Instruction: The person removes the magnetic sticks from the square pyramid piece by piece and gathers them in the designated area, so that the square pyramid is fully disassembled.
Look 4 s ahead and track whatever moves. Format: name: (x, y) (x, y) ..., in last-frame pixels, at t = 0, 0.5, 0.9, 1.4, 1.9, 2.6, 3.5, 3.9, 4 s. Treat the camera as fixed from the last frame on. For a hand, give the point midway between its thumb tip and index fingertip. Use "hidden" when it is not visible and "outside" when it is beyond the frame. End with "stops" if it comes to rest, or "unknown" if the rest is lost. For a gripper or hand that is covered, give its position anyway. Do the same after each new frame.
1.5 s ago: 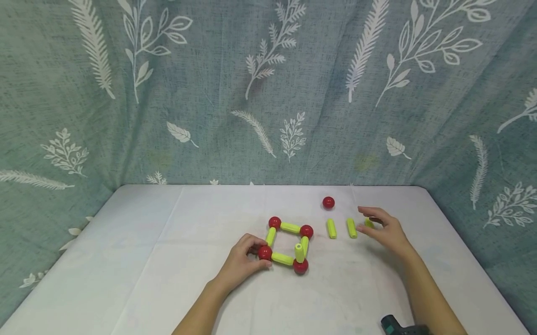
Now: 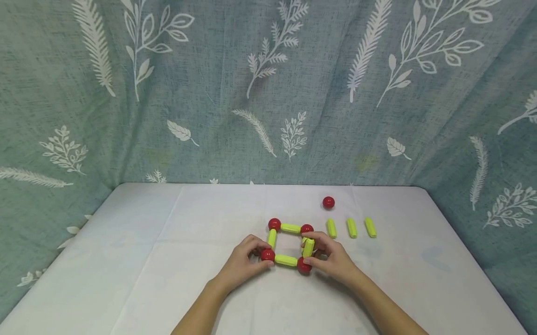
red magnetic ball: (307, 230) (308, 230) (308, 230) (308, 230) (307, 230) (309, 230) (310, 237) (310, 242) (311, 242)
red magnetic ball: (304, 265) (304, 265) (305, 265) (305, 265) (305, 265) (304, 265) (297, 270) (295, 274) (296, 275)
lime green magnetic stick: (308, 248) (312, 247) (321, 235) (343, 224) (376, 218) (389, 227) stops
lime green magnetic stick: (304, 244) (305, 246) (306, 246) (307, 246) (307, 246) (306, 246) (304, 252) (303, 257) (304, 257)
right hand: (293, 246) (296, 243) (307, 233) (330, 223) (363, 217) (374, 226) (379, 218) (369, 215) (363, 215)

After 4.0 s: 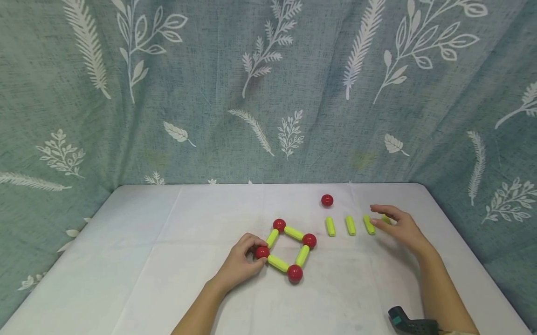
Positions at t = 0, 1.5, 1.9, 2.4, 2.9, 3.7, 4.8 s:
red magnetic ball: (262, 252) (260, 267) (259, 265) (260, 265) (257, 262) (265, 263) (267, 257)
red magnetic ball: (279, 225) (298, 265) (297, 263) (298, 259) (305, 248) (346, 200) (346, 199)
red magnetic ball: (309, 241) (306, 313) (306, 309) (308, 305) (307, 299) (309, 306) (311, 300)
red magnetic ball: (294, 274) (261, 314) (261, 313) (264, 312) (264, 307) (265, 308) (267, 299)
lime green magnetic stick: (272, 238) (280, 267) (279, 265) (280, 263) (277, 260) (283, 264) (286, 259)
lime green magnetic stick: (294, 234) (302, 289) (301, 287) (302, 283) (300, 278) (304, 283) (307, 278)
lime green magnetic stick: (302, 256) (284, 314) (284, 312) (286, 309) (286, 304) (287, 307) (289, 300)
lime green magnetic stick: (278, 263) (261, 292) (261, 292) (263, 290) (262, 286) (265, 284) (268, 277)
left hand: (257, 252) (265, 266) (264, 267) (265, 266) (263, 261) (261, 258) (262, 254)
right hand: (361, 212) (283, 266) (281, 265) (283, 259) (292, 246) (333, 198) (337, 194)

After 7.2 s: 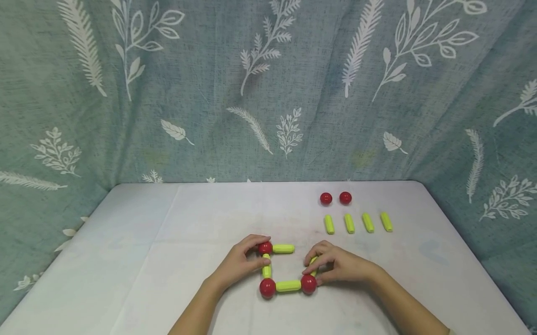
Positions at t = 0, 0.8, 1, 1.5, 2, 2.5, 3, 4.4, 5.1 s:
red magnetic ball: (309, 284) (309, 282) (309, 282) (309, 282) (307, 280) (308, 280) (308, 277) (317, 266) (343, 230)
red magnetic ball: (268, 288) (267, 288) (268, 288) (268, 287) (267, 288) (268, 288) (269, 288) (280, 283) (282, 278)
lime green magnetic stick: (284, 248) (284, 249) (284, 249) (284, 249) (282, 248) (281, 248) (280, 247) (277, 243) (274, 239)
lime green magnetic stick: (314, 266) (332, 260) (333, 265) (336, 269) (335, 252) stops
lime green magnetic stick: (289, 286) (288, 286) (289, 286) (288, 286) (288, 285) (288, 285) (289, 282) (298, 274) (300, 270)
right hand: (299, 276) (306, 269) (311, 268) (318, 270) (320, 253) (320, 254) (310, 263) (299, 265) (327, 224)

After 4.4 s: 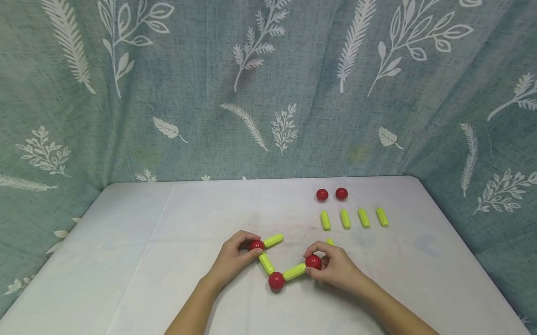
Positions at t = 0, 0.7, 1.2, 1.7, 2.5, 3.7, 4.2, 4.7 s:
red magnetic ball: (313, 263) (339, 227) (356, 200) (362, 191) (358, 195) stops
red magnetic ball: (276, 281) (279, 275) (286, 263) (285, 262) (288, 259) (279, 270) stops
lime green magnetic stick: (274, 241) (270, 237) (263, 233) (262, 232) (263, 232) (268, 234) stops
lime green magnetic stick: (294, 272) (296, 267) (297, 250) (295, 248) (296, 245) (294, 263) (294, 268) (301, 276)
lime green magnetic stick: (266, 263) (267, 261) (269, 254) (268, 253) (270, 252) (266, 256) stops
right hand: (295, 263) (323, 221) (343, 197) (350, 188) (349, 191) (277, 267) (275, 272) (279, 275)

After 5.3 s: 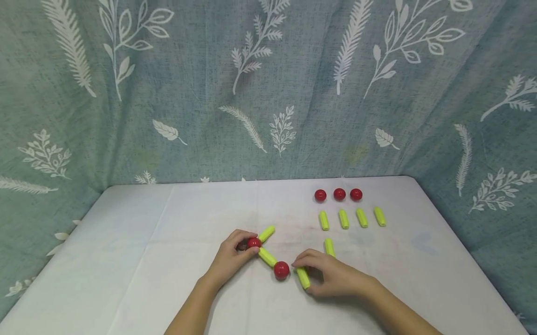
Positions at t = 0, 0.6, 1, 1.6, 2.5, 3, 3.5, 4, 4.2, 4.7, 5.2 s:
red magnetic ball: (253, 244) (255, 247) (256, 248) (255, 247) (258, 256) (259, 260) (260, 260) (260, 258) stops
red magnetic ball: (281, 270) (287, 267) (289, 265) (289, 265) (295, 265) (295, 264) (296, 261) (303, 247) (313, 241) (341, 225) (368, 203)
lime green magnetic stick: (303, 277) (334, 257) (347, 250) stops
lime green magnetic stick: (268, 257) (271, 258) (272, 257) (272, 257) (277, 261) (278, 262) (280, 262) (278, 266) stops
left hand: (250, 242) (251, 247) (251, 249) (251, 249) (254, 257) (254, 260) (255, 261) (255, 259) (255, 259) (255, 256) (255, 254)
right hand: (289, 277) (320, 256) (334, 248) (337, 249) (309, 252) (277, 265) (281, 263) (285, 247) (296, 240) (326, 223) (357, 197)

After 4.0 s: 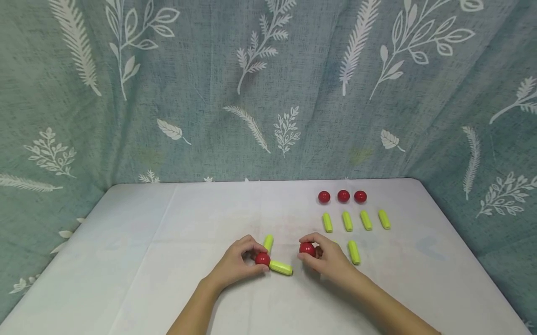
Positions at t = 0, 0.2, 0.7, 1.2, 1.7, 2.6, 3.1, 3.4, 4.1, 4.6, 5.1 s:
red magnetic ball: (307, 249) (317, 243) (346, 228) (374, 206) (386, 190) (379, 195) stops
lime green magnetic stick: (268, 244) (269, 244) (272, 244) (273, 242) (273, 241) (274, 242) (274, 242) (277, 244) (284, 250) (286, 256) (289, 264)
lime green magnetic stick: (281, 268) (281, 268) (280, 268) (280, 267) (280, 267) (279, 268) (279, 268) (277, 271) (273, 276) (273, 282) (273, 289)
right hand: (289, 249) (299, 242) (330, 225) (361, 199) (375, 186) (369, 193) (375, 194) (376, 198) (356, 216) (332, 232) (304, 247)

